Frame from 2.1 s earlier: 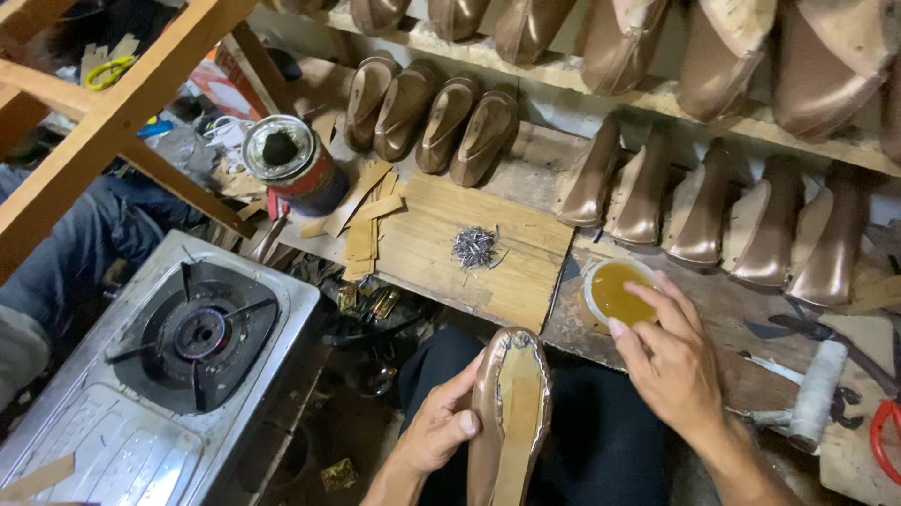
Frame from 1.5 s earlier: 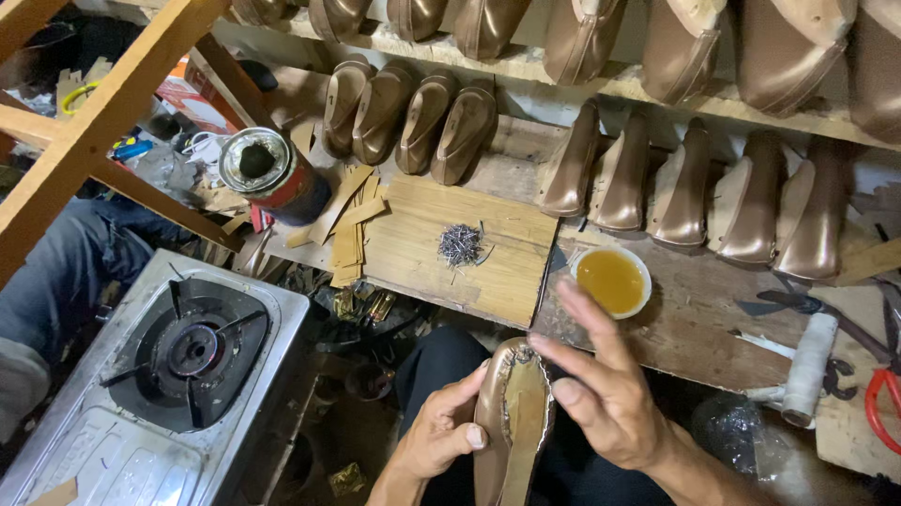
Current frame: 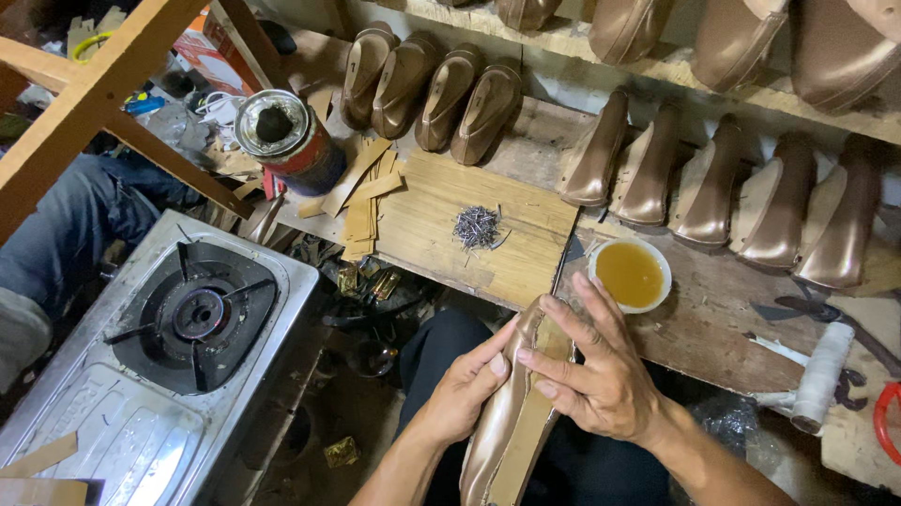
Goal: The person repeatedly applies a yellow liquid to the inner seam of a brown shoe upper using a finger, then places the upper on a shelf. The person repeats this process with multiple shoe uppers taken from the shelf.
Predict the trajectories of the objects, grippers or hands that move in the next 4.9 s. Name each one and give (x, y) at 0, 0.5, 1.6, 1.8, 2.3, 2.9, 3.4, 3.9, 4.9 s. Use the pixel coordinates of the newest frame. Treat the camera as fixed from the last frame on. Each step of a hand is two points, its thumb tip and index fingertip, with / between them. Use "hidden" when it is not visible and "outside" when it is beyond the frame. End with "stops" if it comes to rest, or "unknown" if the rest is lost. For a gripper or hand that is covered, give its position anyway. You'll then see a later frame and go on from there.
bronze shoe upper on a last: (517, 408) (519, 406) (508, 374) (520, 385) (524, 367) (513, 358) (499, 357) (535, 360) (500, 341)
left hand: (504, 359)/(518, 323) (508, 355)/(524, 320) (479, 340)/(482, 297) (496, 352)/(497, 306) (499, 337)/(496, 290) (485, 317)/(495, 289) (468, 314)/(487, 290) (511, 314)/(525, 292) (420, 305)/(470, 280)
right hand: (540, 384)/(523, 361) (542, 378)/(527, 357) (557, 432)/(541, 388) (539, 426)/(519, 380) (535, 487)/(508, 458) (558, 466)/(542, 436) (614, 306)/(622, 289) (532, 470)/(505, 435) (550, 427)/(622, 364)

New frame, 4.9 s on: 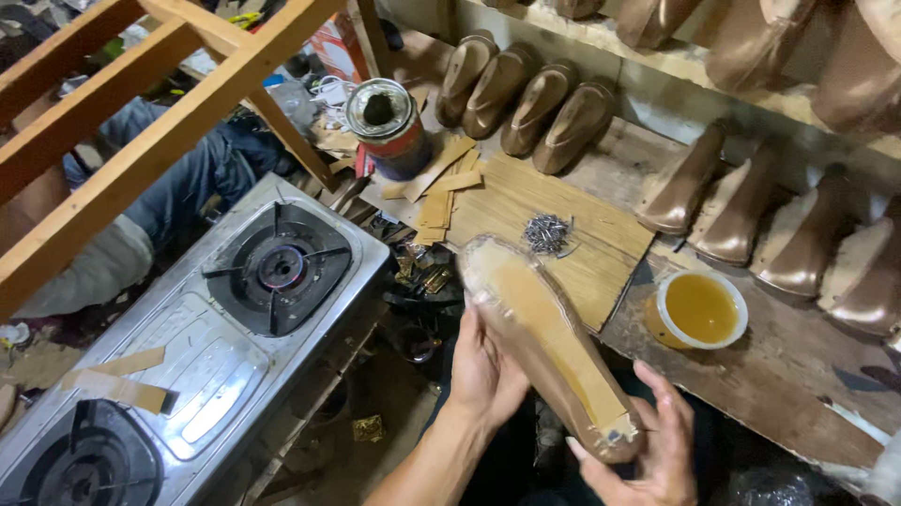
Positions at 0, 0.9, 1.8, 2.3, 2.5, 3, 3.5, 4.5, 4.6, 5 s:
bronze shoe upper on a last: (549, 347) (547, 387) (554, 402) (556, 403) (552, 403) (537, 388) (549, 396) (566, 401) (567, 406) (560, 405)
left hand: (477, 296)/(529, 283) (503, 365)/(545, 334) (525, 389)/(554, 357) (530, 398)/(557, 362) (522, 391)/(554, 359) (501, 359)/(535, 334) (515, 376)/(541, 341) (530, 385)/(556, 347) (532, 389)/(559, 350) (520, 377)/(553, 349)
right hand: (583, 444)/(674, 395) (685, 340)/(701, 340) (608, 366)/(606, 333) (621, 366)/(617, 334) (624, 367)/(624, 333) (648, 331)/(676, 302) (652, 376)/(651, 369) (585, 408)/(574, 374) (596, 390)/(587, 356) (606, 398)/(603, 350)

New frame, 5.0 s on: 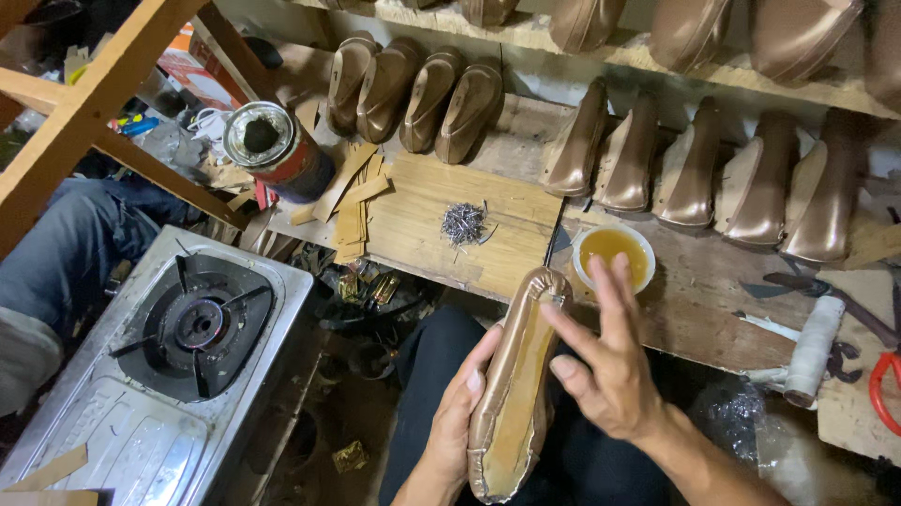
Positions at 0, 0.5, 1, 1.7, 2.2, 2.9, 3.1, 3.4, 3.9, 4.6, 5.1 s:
bronze shoe upper on a last: (517, 385) (494, 368) (517, 363) (529, 360) (520, 358) (528, 350) (530, 352) (532, 355) (531, 357) (534, 359) (533, 366)
left hand: (471, 370)/(500, 332) (452, 355)/(477, 315) (478, 355)/(498, 311) (488, 343)/(511, 311) (483, 343)/(503, 309) (491, 336)/(510, 302) (491, 337)/(512, 304) (496, 337)/(514, 305) (496, 335)/(512, 306) (496, 340)/(520, 311) (499, 364)/(517, 319)
right hand: (553, 368)/(539, 322) (601, 302)/(616, 271) (513, 461)/(496, 408) (526, 458)/(504, 434) (574, 337)/(576, 305) (525, 471)/(500, 424) (531, 430)/(508, 398) (540, 414)/(517, 379) (537, 452)/(516, 421) (539, 491)/(514, 465) (530, 468)/(505, 442)

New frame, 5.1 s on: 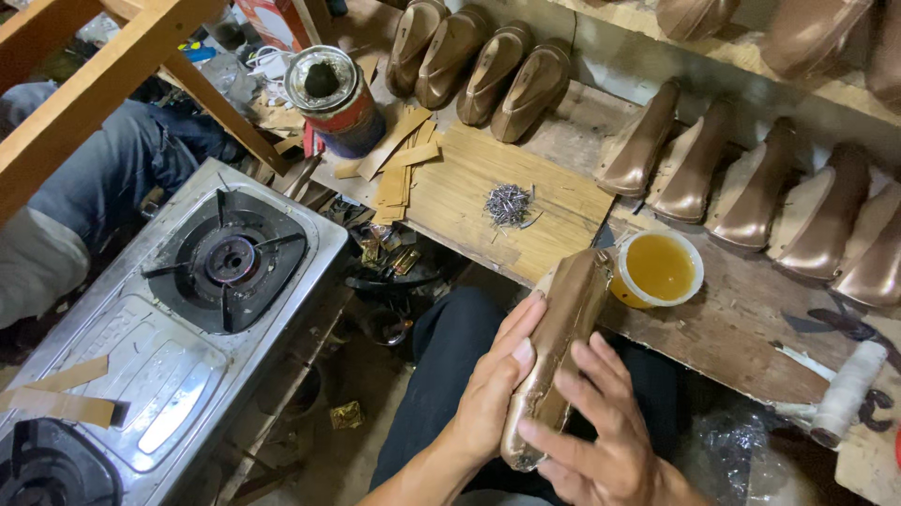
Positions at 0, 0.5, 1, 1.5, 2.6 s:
bronze shoe upper on a last: (555, 358) (504, 355) (526, 363) (522, 348) (531, 343)
left hand: (521, 351)/(544, 310) (458, 340)/(495, 311) (470, 356)/(514, 327) (479, 323)/(513, 293) (491, 326)/(516, 296)
right hand: (541, 456)/(521, 427) (620, 292)/(651, 251) (627, 354)/(592, 312) (524, 437)/(507, 399) (543, 401)/(535, 359)

